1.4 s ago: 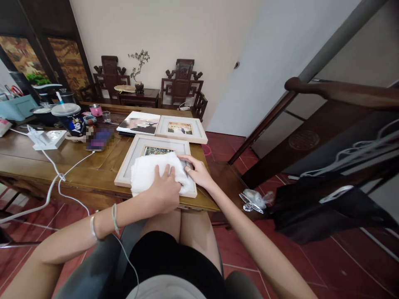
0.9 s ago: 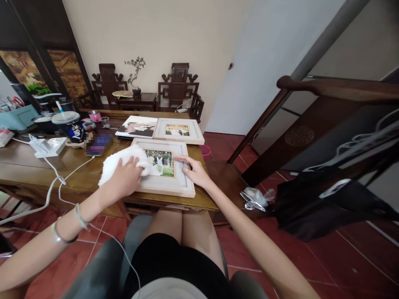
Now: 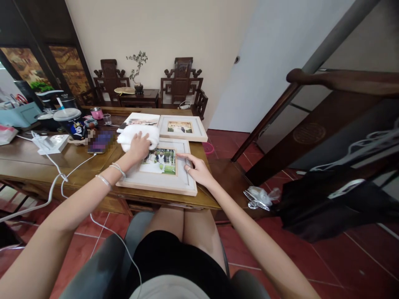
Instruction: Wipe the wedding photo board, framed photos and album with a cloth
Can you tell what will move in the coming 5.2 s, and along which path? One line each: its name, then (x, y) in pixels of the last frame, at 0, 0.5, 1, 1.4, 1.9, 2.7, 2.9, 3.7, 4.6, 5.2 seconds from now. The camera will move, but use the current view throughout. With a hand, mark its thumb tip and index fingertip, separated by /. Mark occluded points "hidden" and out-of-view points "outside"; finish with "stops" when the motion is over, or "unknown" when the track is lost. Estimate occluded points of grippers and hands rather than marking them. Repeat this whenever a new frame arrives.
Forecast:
white folded cloth: (138, 137) (144, 141) (148, 170) (149, 137) (154, 171) (163, 162) (162, 178) (180, 131) (128, 149) (133, 128)
left hand: (146, 146)/(149, 146) (151, 154)/(156, 151) (159, 185)/(162, 183) (155, 151)/(163, 148) (162, 189)/(169, 187) (171, 182)/(179, 180) (167, 201)/(177, 199) (177, 145)/(183, 144) (132, 161)/(135, 165) (125, 141)/(134, 137)
right hand: (187, 168)/(177, 155) (187, 167)/(175, 156) (185, 165)/(174, 158) (186, 165)/(175, 158) (183, 163)/(174, 157) (184, 154)/(177, 149) (180, 155)/(174, 151) (181, 162)/(172, 154) stops

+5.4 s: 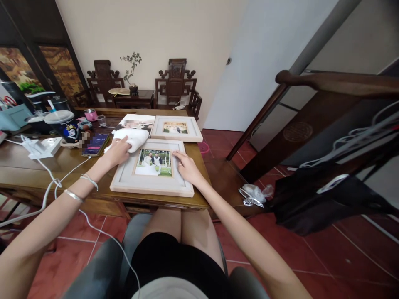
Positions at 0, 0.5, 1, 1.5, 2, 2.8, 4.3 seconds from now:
white folded cloth: (128, 140) (119, 172) (126, 146) (126, 177) (143, 177) (160, 144) (131, 147)
left hand: (125, 151)/(131, 151) (125, 190)/(130, 188) (136, 154)/(137, 155) (139, 194)/(145, 189) (154, 195)/(159, 192) (164, 153)/(174, 151) (137, 160)/(142, 159)

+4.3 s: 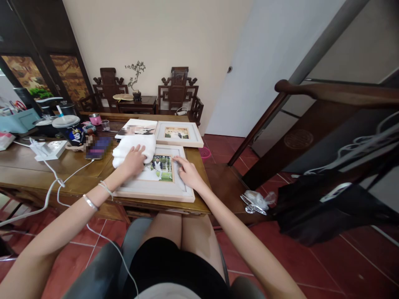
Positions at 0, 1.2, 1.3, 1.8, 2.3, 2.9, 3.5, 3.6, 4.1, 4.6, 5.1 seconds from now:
white folded cloth: (134, 150) (139, 175) (143, 183) (143, 143) (152, 180) (157, 168) (139, 178) (126, 176) (162, 188) (131, 185) (144, 131)
left hand: (140, 163)/(144, 163) (151, 189)/(154, 187) (155, 201)/(159, 197) (153, 157)/(157, 152) (165, 195)/(167, 191) (168, 184)/(173, 179) (148, 195)/(153, 194) (134, 193)/(139, 193) (177, 208)/(180, 201) (145, 199)/(149, 194) (147, 146)/(156, 142)

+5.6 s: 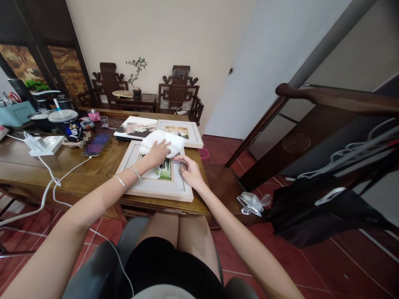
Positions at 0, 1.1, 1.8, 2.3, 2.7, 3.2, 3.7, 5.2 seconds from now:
white folded cloth: (162, 143) (120, 173) (127, 169) (132, 154) (131, 163) (138, 166) (140, 163) (153, 164)
left hand: (161, 154)/(168, 154) (130, 188)/(134, 185) (136, 185)/(141, 182) (144, 167)/(147, 163) (141, 179)/(146, 174) (150, 181)/(154, 175) (151, 179)/(155, 176) (166, 180)/(171, 173)

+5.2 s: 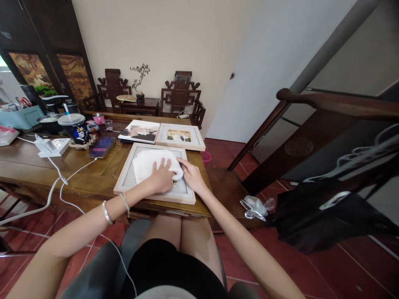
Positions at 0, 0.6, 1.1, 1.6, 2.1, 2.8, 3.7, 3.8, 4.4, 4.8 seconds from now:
white folded cloth: (156, 166) (154, 183) (135, 161) (160, 148) (120, 153) (133, 152) (139, 168) (138, 161) (143, 185) (144, 159)
left hand: (169, 181)/(174, 175) (165, 202)/(170, 200) (146, 170)/(149, 169) (162, 158)/(171, 158) (127, 161)/(132, 165) (138, 164)/(146, 159) (151, 183)/(156, 178) (152, 174)/(155, 168) (157, 199)/(160, 200) (153, 173)/(159, 169)

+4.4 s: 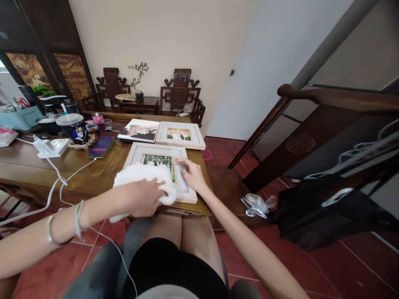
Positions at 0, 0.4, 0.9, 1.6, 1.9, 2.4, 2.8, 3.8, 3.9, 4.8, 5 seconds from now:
white folded cloth: (143, 184) (143, 159) (146, 169) (146, 145) (149, 160) (153, 170) (151, 151) (155, 153) (156, 153) (158, 157) (160, 149)
left hand: (157, 198)/(160, 199) (153, 172)/(159, 168) (158, 185)/(162, 183) (155, 159)/(160, 155) (159, 175)/(163, 172) (165, 186)/(169, 181) (161, 166)/(165, 162) (164, 167)/(169, 161) (165, 167)/(170, 162) (171, 170)/(175, 164) (172, 158)/(175, 154)
right hand: (185, 171)/(175, 163) (185, 171)/(175, 162) (185, 171)/(175, 162) (185, 171)/(175, 162) (185, 171)/(175, 162) (185, 171)/(176, 162) (185, 171)/(176, 162) (185, 169)/(176, 162) (185, 167)/(176, 161) (184, 163)/(179, 159) (183, 166)/(178, 160)

